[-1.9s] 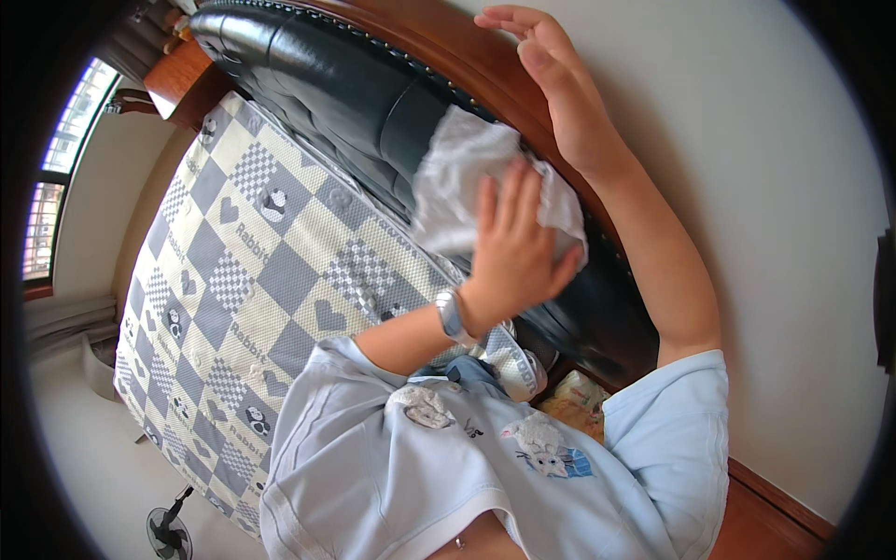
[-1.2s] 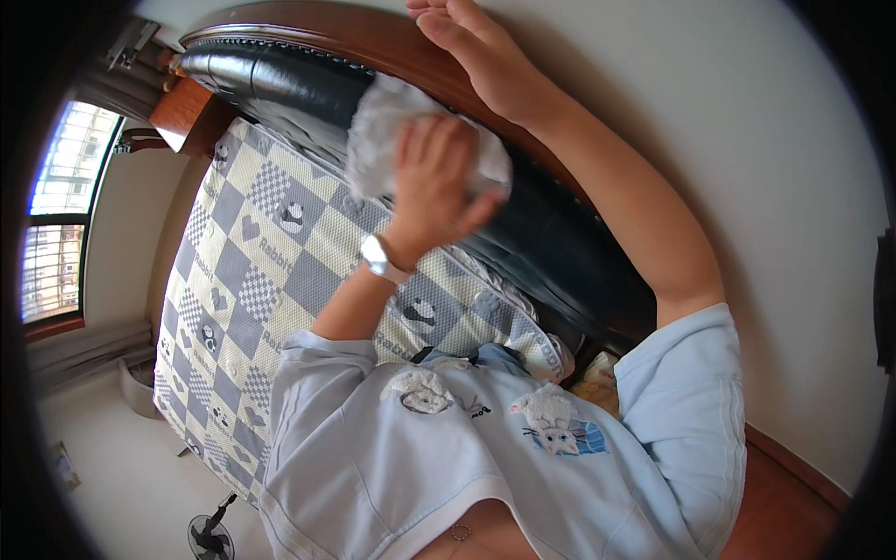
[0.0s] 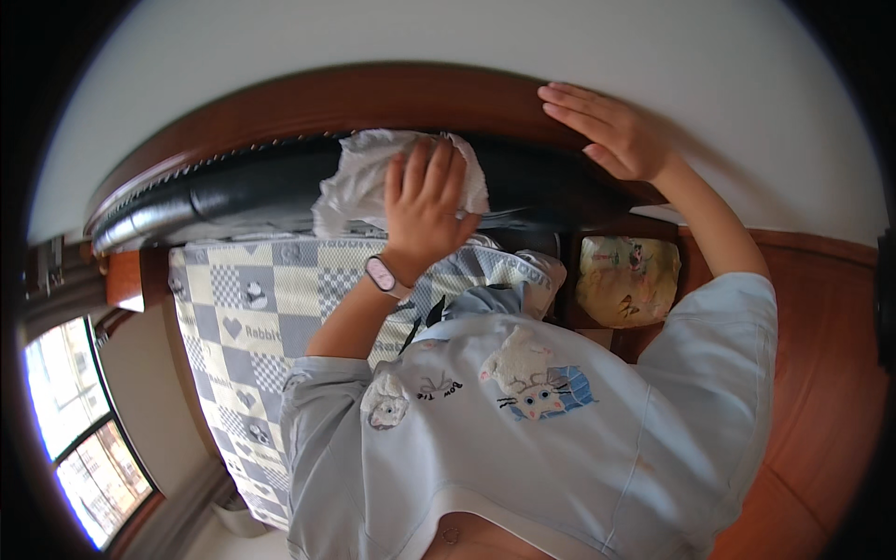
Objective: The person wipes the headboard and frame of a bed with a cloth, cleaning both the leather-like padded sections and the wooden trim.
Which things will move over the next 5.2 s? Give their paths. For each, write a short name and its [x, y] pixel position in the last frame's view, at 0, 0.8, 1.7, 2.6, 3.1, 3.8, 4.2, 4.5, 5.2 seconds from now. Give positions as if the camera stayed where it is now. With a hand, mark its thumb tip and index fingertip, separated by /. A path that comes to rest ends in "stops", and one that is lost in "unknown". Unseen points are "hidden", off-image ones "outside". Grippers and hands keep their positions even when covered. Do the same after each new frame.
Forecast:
white cleaning cloth: [388, 175] [593, 260] [247, 341] [178, 198] [161, 200] [189, 207] [241, 198] [259, 202] [277, 228]
left hand: [478, 206]/[457, 152] [530, 203]/[577, 210] [233, 343]/[224, 335] [213, 179]/[195, 162] [174, 191]/[154, 183] [196, 193]/[182, 203] [238, 180]/[224, 207] [279, 169]/[236, 186] [286, 230]/[278, 230]
right hand: [588, 142]/[555, 107] [593, 147]/[562, 106] [560, 121]/[538, 101] [256, 137]/[221, 116] [250, 102]/[242, 103] [185, 151]/[158, 144] [182, 163]/[160, 144] [179, 157]/[158, 142] [140, 180]/[159, 155]

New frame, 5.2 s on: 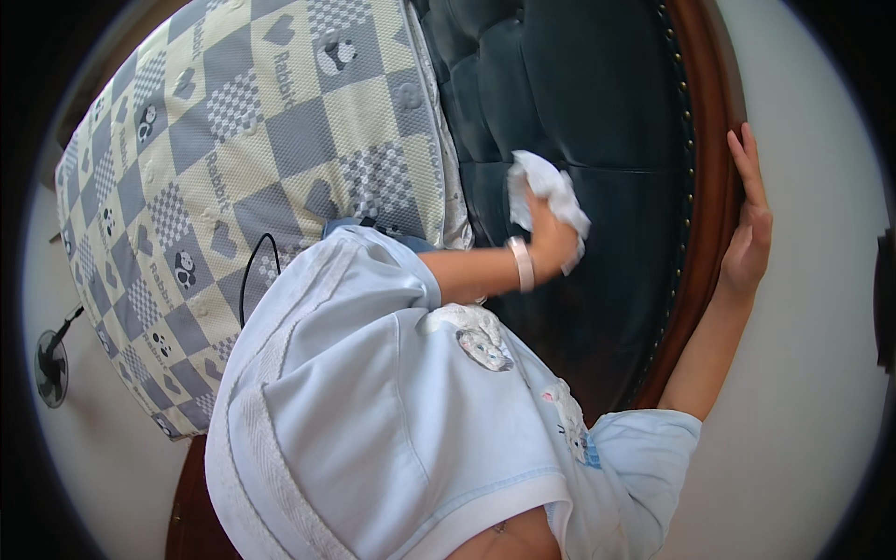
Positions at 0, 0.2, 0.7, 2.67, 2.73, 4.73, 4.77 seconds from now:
white cleaning cloth: [549, 199] [579, 232] [497, 159] [504, 189] [497, 180] outside outside
left hand: [538, 200]/[556, 216] [600, 278]/[609, 254] [503, 151]/[500, 150] [526, 222]/[501, 187] [515, 200]/[495, 172] [656, 39]/outside [644, 33]/outside
right hand: [765, 212]/[732, 138] [767, 208]/[731, 139] [793, 247]/[755, 168] [838, 319]/[813, 262] [837, 320]/[812, 262] [743, 121]/[744, 72] [740, 88]/[737, 38]

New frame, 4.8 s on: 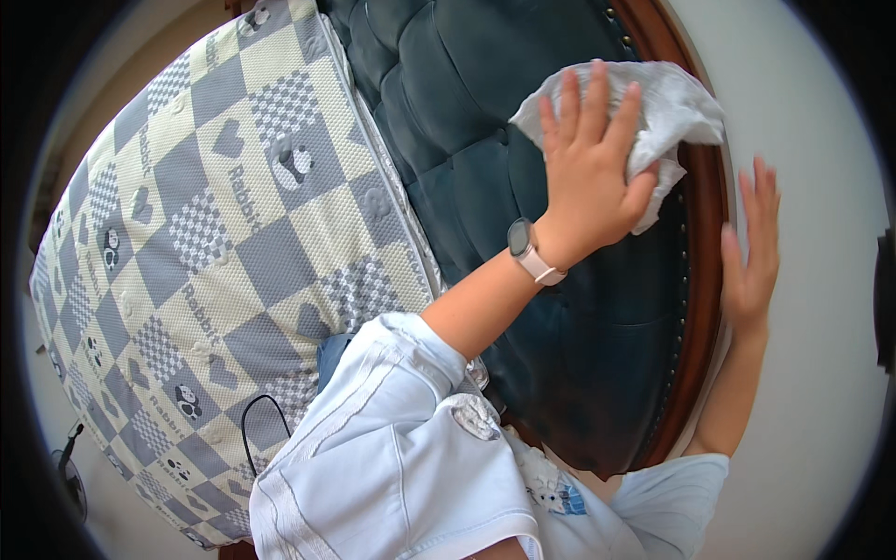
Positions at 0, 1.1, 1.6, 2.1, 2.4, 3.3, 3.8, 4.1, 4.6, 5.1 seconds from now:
white cleaning cloth: [633, 126] [451, 191] [415, 198] [442, 190] [546, 134] [602, 102] outside [544, 4] outside [537, 144]
left hand: [644, 172]/[635, 95] [479, 194]/[451, 173] [409, 194]/[414, 181] [443, 167]/[431, 156] [581, 191]/[575, 147] [616, 175]/[616, 103] outside [571, 53]/[570, 18] outside [550, 192]/[570, 150]
right hand: [736, 228]/[742, 176] [768, 155]/[756, 102] [822, 194]/[804, 141] [769, 146]/[734, 98] [735, 110]/[702, 78] [747, 112]/[707, 79] [734, 100]/[709, 68] [732, 105]/[724, 71] [735, 109]/[715, 78] [781, 134]/[726, 81]

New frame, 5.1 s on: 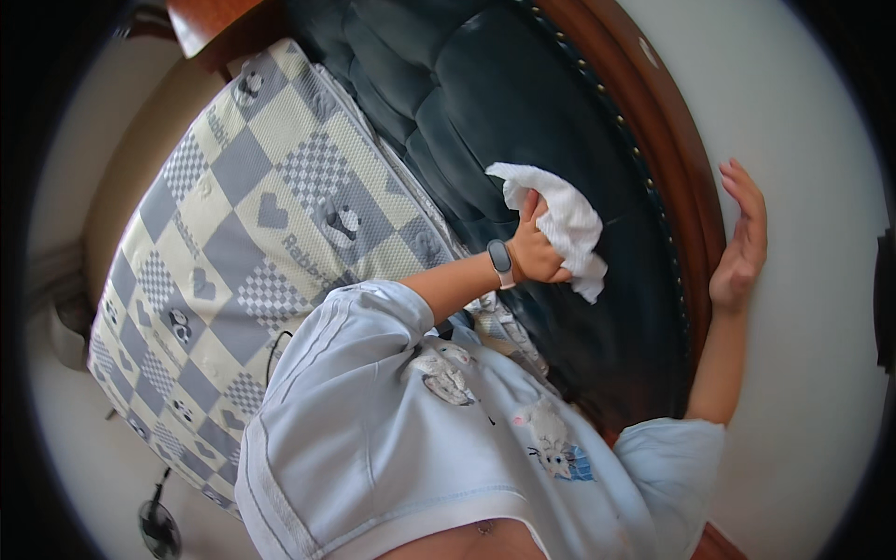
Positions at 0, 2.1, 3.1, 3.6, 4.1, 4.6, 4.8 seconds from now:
white cleaning cloth: [560, 221] [451, 219] [503, 241] [427, 190] [549, 165] [438, 151] [490, 123]
left hand: [575, 263]/[588, 224] [448, 207]/[463, 199] [499, 242]/[514, 238] [433, 181]/[449, 178] [583, 214]/[574, 154] [460, 150]/[446, 135] [533, 140]/[492, 103]
right hand: [749, 279]/[723, 181] [803, 277]/[801, 198] [824, 287]/[811, 218] [821, 286]/[817, 223] [807, 302]/[777, 208] [778, 301]/[755, 201] [767, 278]/[752, 196]

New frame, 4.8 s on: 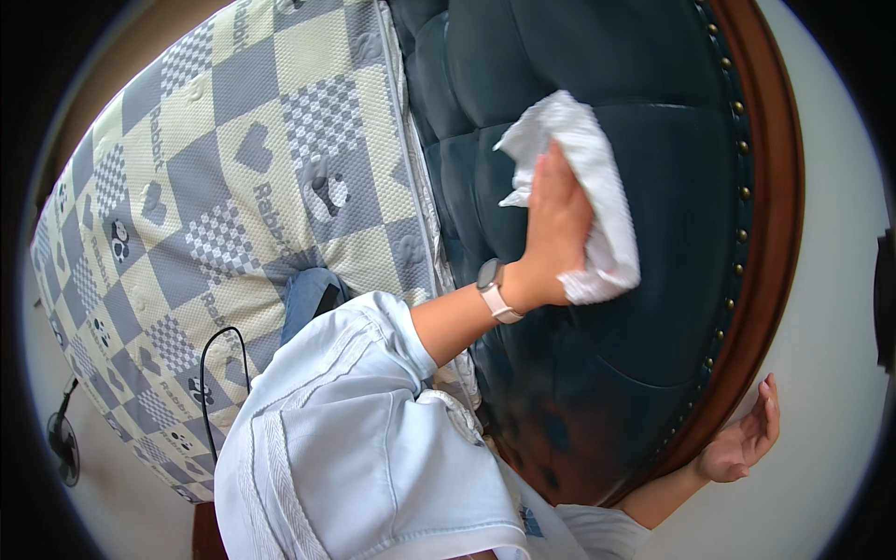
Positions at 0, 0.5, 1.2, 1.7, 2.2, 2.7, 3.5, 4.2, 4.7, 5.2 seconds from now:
white cleaning cloth: [581, 193] [471, 161] [486, 146] [600, 45] [654, 92] outside outside [622, 68] [469, 52] [518, 83]
left hand: [622, 246]/[592, 168] [499, 171]/[479, 144] [482, 144]/[474, 124] [635, 136]/[635, 88] [655, 194]/[674, 138] outside outside [628, 128]/[641, 72] [496, 64]/[465, 35] [551, 106]/[522, 79]
right hand: [749, 475]/[772, 398] [776, 300]/[824, 222] [804, 326]/[855, 259] [815, 343]/[857, 264] [822, 353]/[850, 251] [822, 321]/[845, 243] [815, 281]/[844, 242] [823, 314]/[846, 249] [841, 358]/[854, 294] [843, 353]/[861, 308]

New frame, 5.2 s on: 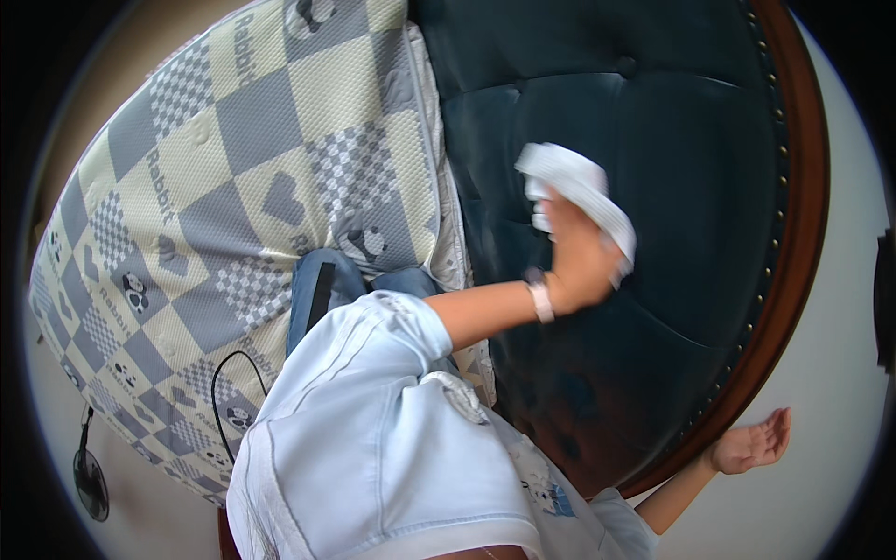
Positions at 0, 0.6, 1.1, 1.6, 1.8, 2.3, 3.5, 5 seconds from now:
white cleaning cloth: [577, 196] [507, 215] [470, 164] [626, 160] [693, 196] [719, 186] [717, 181] [705, 24]
left hand: [604, 231]/[580, 190] [538, 245]/[527, 218] [465, 147]/[457, 160] [663, 220]/[630, 151] [704, 284]/[712, 226] [703, 263]/[723, 202] [694, 253]/[709, 187] [735, 82]/[705, 26]
right hand: [757, 459]/[787, 429] [761, 437]/[785, 418] [763, 442]/[791, 428] [757, 449]/[787, 425] [753, 449]/[786, 427] outside unknown

